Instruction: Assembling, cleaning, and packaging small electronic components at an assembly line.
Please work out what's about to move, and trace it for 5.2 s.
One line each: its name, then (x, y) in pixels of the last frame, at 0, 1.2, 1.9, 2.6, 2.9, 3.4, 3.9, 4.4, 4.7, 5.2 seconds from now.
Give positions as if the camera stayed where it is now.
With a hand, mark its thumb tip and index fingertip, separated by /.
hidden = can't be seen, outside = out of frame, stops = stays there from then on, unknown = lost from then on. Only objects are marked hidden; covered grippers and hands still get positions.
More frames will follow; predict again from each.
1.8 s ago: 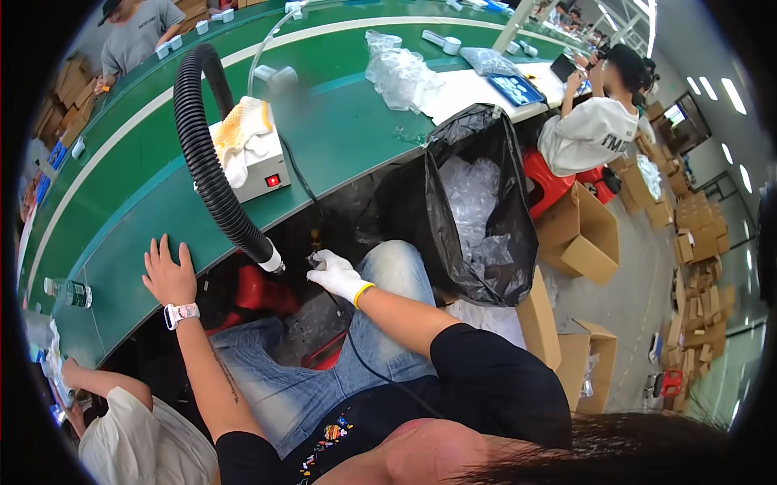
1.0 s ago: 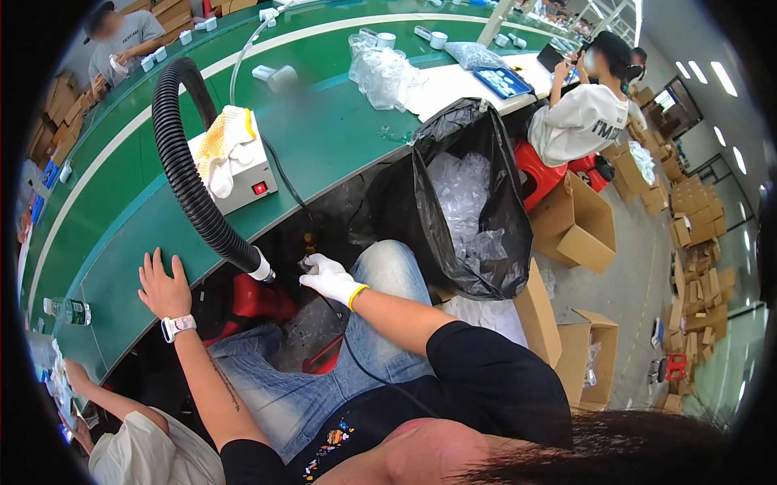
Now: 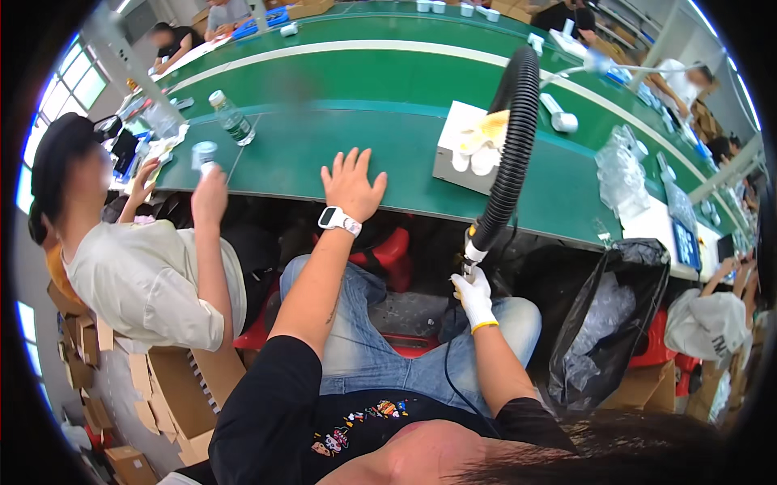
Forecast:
light blue handheld fan: hidden (369, 233) (453, 290) (433, 304) (425, 357) (397, 272) (421, 81) hidden hidden hidden
black cable plug: (466, 270) (469, 264) hidden hidden (436, 359) hidden hidden hidden hidden hidden
left hand: (380, 175)/(365, 154) (368, 222)/(368, 202) (442, 282)/(425, 249) (419, 289)/(419, 268) (428, 367)/(428, 358) (375, 267)/(368, 251) (442, 115)/(443, 96) (332, 137)/(342, 112) (332, 135)/(346, 115) (343, 114)/(338, 102)
right hand: (454, 276)/(463, 270) (446, 292)/(456, 260) (439, 318)/(469, 284) (461, 318)/(471, 281) (435, 372)/(433, 356) (472, 311)/(473, 288) (518, 321)/(527, 314) (507, 405)/(506, 409) outside outside/(509, 483)

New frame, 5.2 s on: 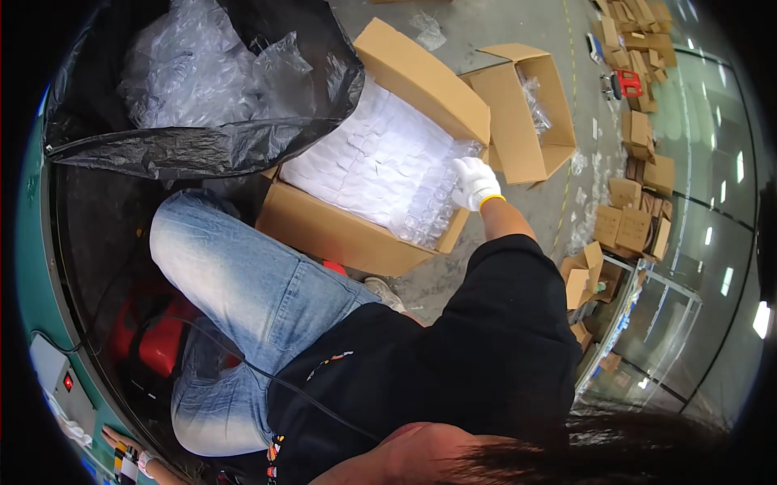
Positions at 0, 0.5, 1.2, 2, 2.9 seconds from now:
bunch of clear plastic sleeves: (444, 186) (437, 189) (436, 188) (90, 134) hidden
right hand: (454, 191)/(454, 159) (438, 203)/(444, 167) (436, 202)/(440, 169) (161, 88)/(146, 5) unknown

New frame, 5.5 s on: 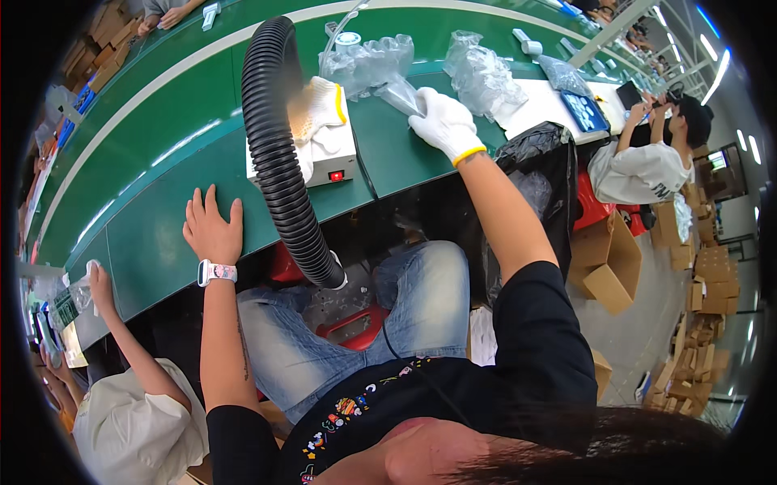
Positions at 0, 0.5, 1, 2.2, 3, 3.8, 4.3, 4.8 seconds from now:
small stack of clear plastic sleeves: (401, 97) (435, 84) (419, 54) hidden hidden (426, 56) stops
bunch of clear plastic sleeves: hidden hidden hidden hidden (474, 405) (468, 390) (503, 363) (427, 118)
right hand: (414, 117)/(424, 94) (441, 68)/(452, 56) (420, 39)/(431, 40) (596, 153)/(599, 145) (472, 406)/(476, 401) (456, 384)/(459, 387) (508, 371)/(505, 369) (458, 118)/(447, 112)

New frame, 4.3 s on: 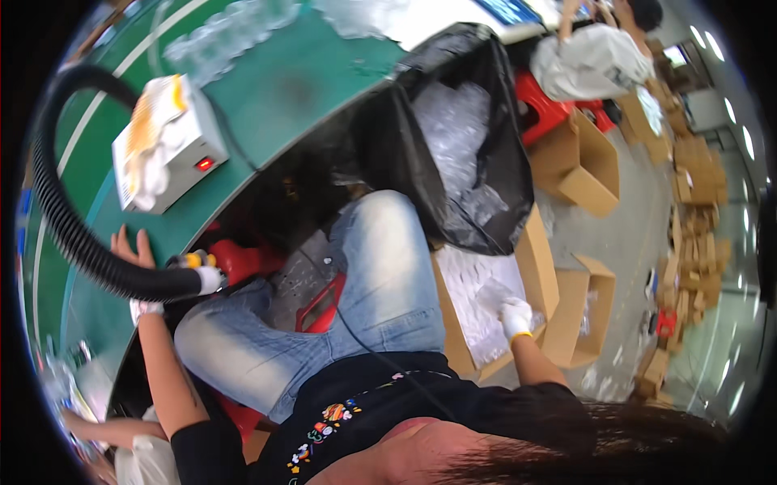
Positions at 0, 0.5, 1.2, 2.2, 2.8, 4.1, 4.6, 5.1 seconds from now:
bunch of clear plastic sleeves: (495, 298) (258, 62) (215, 66) (220, 64) hidden hidden (220, 67) (220, 67)
bunch of clear plastic sleeves: hidden hidden hidden hidden hidden (540, 290) (338, 32) (287, 20)
right hand: (504, 306)/(500, 304) (315, 41)/(305, 42) (217, 48)/(223, 41) (259, 28)/(265, 18) (335, 90)/(339, 80) (535, 290)/(549, 278) (355, 34)/outside (270, 18)/outside

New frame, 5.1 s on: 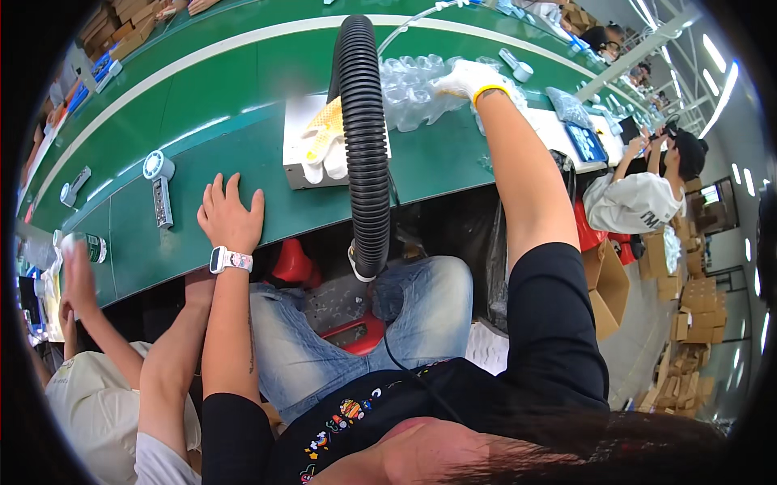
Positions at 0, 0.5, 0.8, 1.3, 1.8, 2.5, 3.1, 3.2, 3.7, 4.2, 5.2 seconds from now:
bunch of clear plastic sleeves: hidden hidden hidden (480, 417) (471, 421) (478, 414) (556, 304) (558, 275) (434, 135) (421, 124) (422, 124)
right hand: (440, 89)/(456, 79) (451, 66)/(469, 55) (549, 173)/(554, 158) (514, 399)/(520, 394) (466, 436)/(485, 416) (478, 426)/(497, 410) (542, 317)/(576, 302) (543, 294)/(578, 272) (452, 139)/(476, 106) (423, 118)/(457, 85) (531, 309)/(537, 306)

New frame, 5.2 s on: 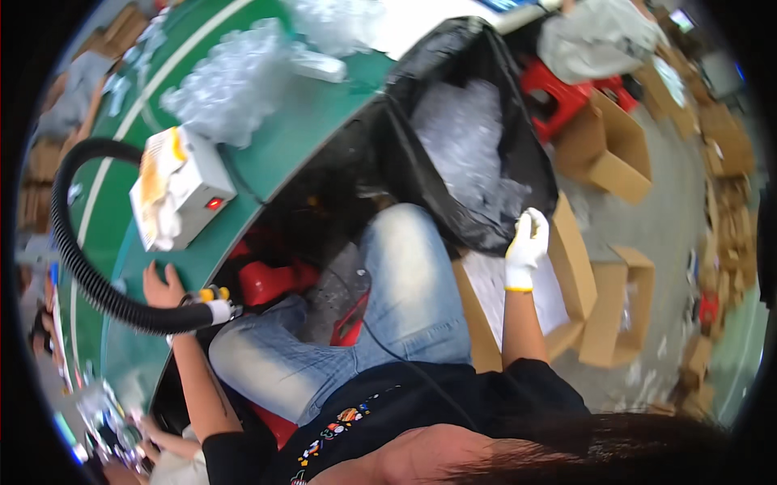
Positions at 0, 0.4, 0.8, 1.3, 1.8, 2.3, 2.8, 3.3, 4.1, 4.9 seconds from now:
small stack of clear plastic sleeves: (316, 65) (314, 66) (311, 48) (321, 34) hidden hidden hidden hidden hidden hidden
clear plastic sleeve: hidden hidden hidden hidden hidden hidden hidden outside outside (241, 137)
left hand: (166, 268)/(150, 265) (167, 268)/(149, 267) (172, 270)/(153, 267) (172, 265)/(153, 262) (171, 270)/(153, 265) (176, 264)/(157, 259) (160, 273)/(144, 269) (170, 297)/(151, 290) (168, 290)/(150, 284) (176, 264)/(156, 261)
right hand: (517, 210)/(523, 203) (326, 85)/(338, 76) (300, 47)/(307, 49) (301, 32)/(307, 17) (293, 66)/(297, 52) (318, 84)/(321, 62) (541, 180)/(554, 174) outside outside (241, 157)/(248, 135)

